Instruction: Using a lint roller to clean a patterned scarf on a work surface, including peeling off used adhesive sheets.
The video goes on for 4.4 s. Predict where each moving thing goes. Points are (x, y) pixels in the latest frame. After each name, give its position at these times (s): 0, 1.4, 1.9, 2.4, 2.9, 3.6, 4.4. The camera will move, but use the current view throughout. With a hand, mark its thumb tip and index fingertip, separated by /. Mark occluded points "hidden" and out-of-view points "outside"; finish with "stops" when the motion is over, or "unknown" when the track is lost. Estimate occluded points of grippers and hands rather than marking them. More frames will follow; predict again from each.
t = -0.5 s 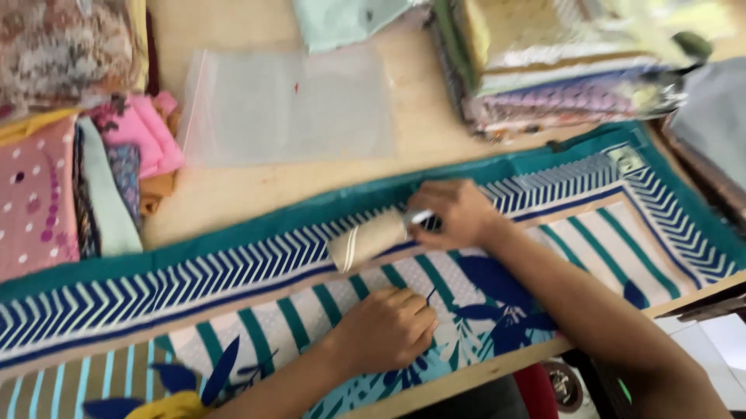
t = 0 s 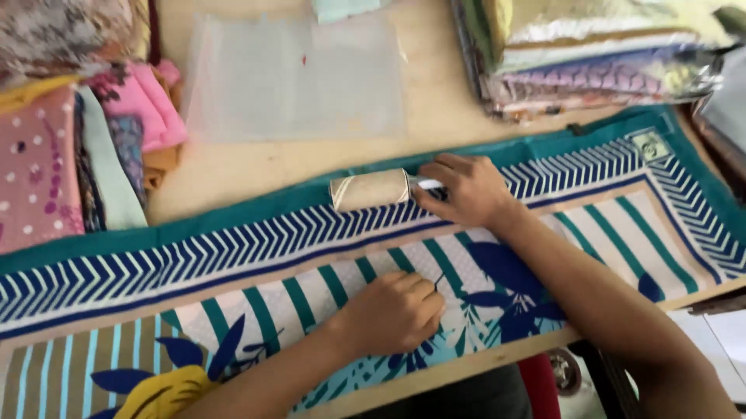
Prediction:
lint roller with beige roll and white handle: (378, 189) (381, 168) (384, 197) (383, 195) (381, 173) (383, 194) (363, 192)
left hand: (443, 307)/(420, 318) (438, 302)/(418, 313) (439, 302)/(417, 315) (438, 300)/(415, 315) (439, 302)/(417, 316) (435, 307)/(414, 317) (450, 339)/(430, 341)
right hand: (412, 192)/(420, 182) (414, 178)/(421, 168) (416, 188)/(422, 179) (412, 190)/(426, 180) (412, 177)/(426, 169) (411, 190)/(420, 179) (403, 194)/(398, 171)

